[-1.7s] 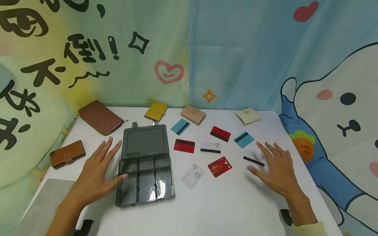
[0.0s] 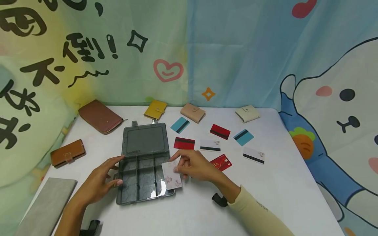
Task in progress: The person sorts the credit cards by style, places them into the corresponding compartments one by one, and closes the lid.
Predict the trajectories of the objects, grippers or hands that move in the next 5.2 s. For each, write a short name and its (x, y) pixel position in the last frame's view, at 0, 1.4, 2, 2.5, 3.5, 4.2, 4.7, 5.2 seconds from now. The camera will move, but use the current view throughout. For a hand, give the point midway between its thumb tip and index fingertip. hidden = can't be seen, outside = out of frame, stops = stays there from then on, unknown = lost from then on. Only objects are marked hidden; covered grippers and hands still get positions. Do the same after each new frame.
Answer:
white patterned card: (172, 175) (165, 184) stops
red card with black stripe: (184, 144) (181, 145) (162, 156) (146, 184) stops
blue card with black stripe: (180, 125) (180, 125) (180, 125) (180, 125) (178, 126) (183, 144) (160, 158) (142, 174)
right hand: (177, 165) (185, 143) (169, 145) (153, 172) (180, 127) (183, 136) (166, 148) (145, 163)

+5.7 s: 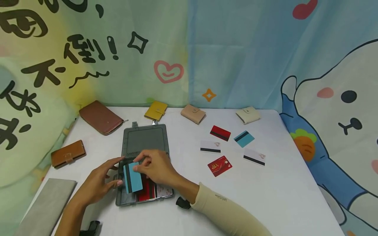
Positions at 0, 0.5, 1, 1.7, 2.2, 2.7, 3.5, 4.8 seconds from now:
blue card with black stripe: (133, 177) (128, 188) stops
white card with black stripe: (210, 147) (210, 147) (207, 148) (203, 150) (173, 165) (164, 183) stops
red VIP card: (220, 166) (220, 166) (220, 166) (220, 166) (220, 166) (220, 166) (219, 166) (150, 184)
right hand: (140, 165) (142, 169) (193, 144) (206, 144) (178, 156) (168, 175) (217, 163) (159, 173)

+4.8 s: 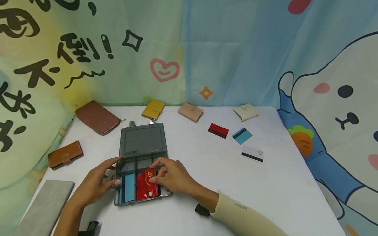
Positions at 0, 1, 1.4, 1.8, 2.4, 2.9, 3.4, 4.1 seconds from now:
red card with black stripe: (219, 130) (215, 127) (215, 132) (200, 144) (149, 177) (145, 186) stops
right hand: (157, 172) (212, 126) (218, 129) (202, 134) (157, 166) (165, 163) (219, 141) (238, 137)

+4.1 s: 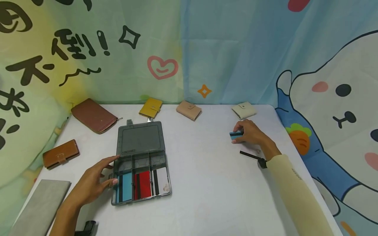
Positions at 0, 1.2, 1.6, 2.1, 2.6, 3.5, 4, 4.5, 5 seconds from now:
blue card with black stripe: (237, 136) (130, 184) (125, 188) stops
white card with black stripe: (250, 152) (250, 152) (250, 152) (250, 152) (233, 160) (215, 169) (168, 178) (161, 182) (161, 182)
right hand: (236, 136) (140, 170) (135, 173) (174, 161) (232, 150) (216, 159) (176, 167) (167, 160) (169, 137)

